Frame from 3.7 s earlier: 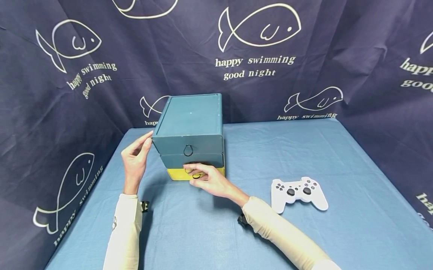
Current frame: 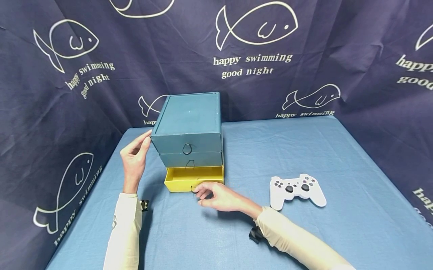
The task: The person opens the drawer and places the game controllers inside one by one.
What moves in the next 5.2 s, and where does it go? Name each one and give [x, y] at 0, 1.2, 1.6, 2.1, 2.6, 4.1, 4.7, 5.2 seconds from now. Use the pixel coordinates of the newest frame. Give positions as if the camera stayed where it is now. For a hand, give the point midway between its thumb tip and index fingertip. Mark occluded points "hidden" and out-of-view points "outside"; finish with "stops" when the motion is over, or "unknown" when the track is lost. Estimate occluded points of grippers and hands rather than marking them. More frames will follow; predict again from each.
yellow drawer: [192, 179] [193, 187] stops
right hand: [200, 199] [200, 220] [200, 222] [202, 222] [220, 221] [324, 187] [329, 183] [323, 185]

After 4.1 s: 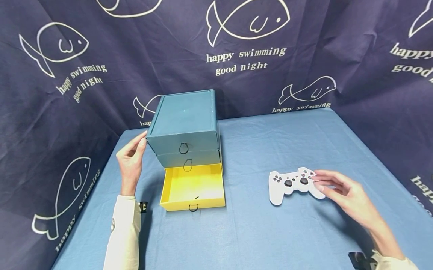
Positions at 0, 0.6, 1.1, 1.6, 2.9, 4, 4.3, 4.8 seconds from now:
white game controller: [296, 182] [296, 182] [296, 182] [296, 182] [296, 181] [290, 179] [286, 177] [280, 173]
right hand: [321, 181] [326, 176] [321, 178] [316, 180] [312, 181] [308, 180] [306, 178] [300, 174]

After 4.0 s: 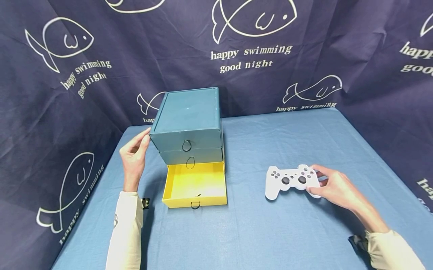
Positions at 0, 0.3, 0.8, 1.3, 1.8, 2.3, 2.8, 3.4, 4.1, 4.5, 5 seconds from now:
white game controller: [293, 179] [289, 177] [283, 173] [272, 171] [258, 172] [246, 172] [234, 173] [224, 172] [213, 172] [211, 172] [209, 174]
right hand: [312, 181] [309, 178] [303, 174] [291, 173] [279, 172] [266, 173] [254, 174] [244, 172] [234, 172] [233, 173] [231, 175]

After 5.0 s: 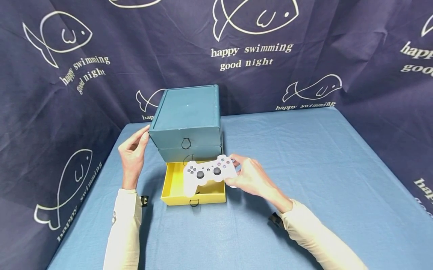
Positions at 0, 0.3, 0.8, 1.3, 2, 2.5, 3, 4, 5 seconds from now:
white game controller: [208, 172] [203, 173] [198, 173] [196, 172] [195, 172] [193, 172] [192, 173] [194, 177] [192, 181]
right hand: [231, 173] [226, 174] [221, 173] [218, 172] [218, 172] [217, 172] [215, 172] [213, 178] [213, 176]

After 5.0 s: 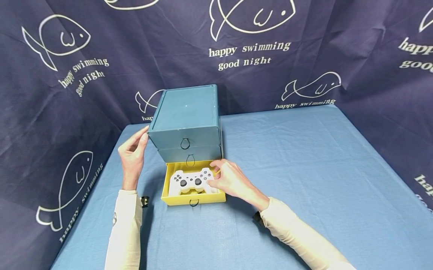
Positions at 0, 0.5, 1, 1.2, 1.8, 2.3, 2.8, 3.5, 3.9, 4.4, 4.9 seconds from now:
yellow drawer: [194, 195] [194, 195] [194, 195] [194, 195] [194, 195] [194, 195] [194, 195] [188, 194] [188, 193] [186, 192] [185, 185]
right hand: [213, 176] [211, 177] [210, 184] [209, 189] [201, 207] [198, 212] [197, 212] [196, 213] [195, 212] [194, 208] [195, 199]

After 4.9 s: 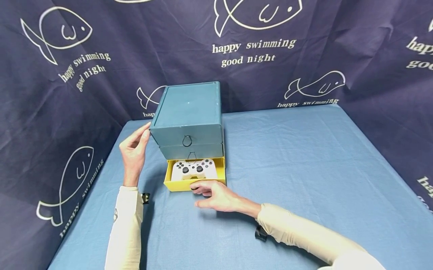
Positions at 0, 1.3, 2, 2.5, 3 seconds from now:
yellow drawer: [187, 184] [187, 170] [187, 168] stops
right hand: [196, 197] [196, 180] [196, 176] stops

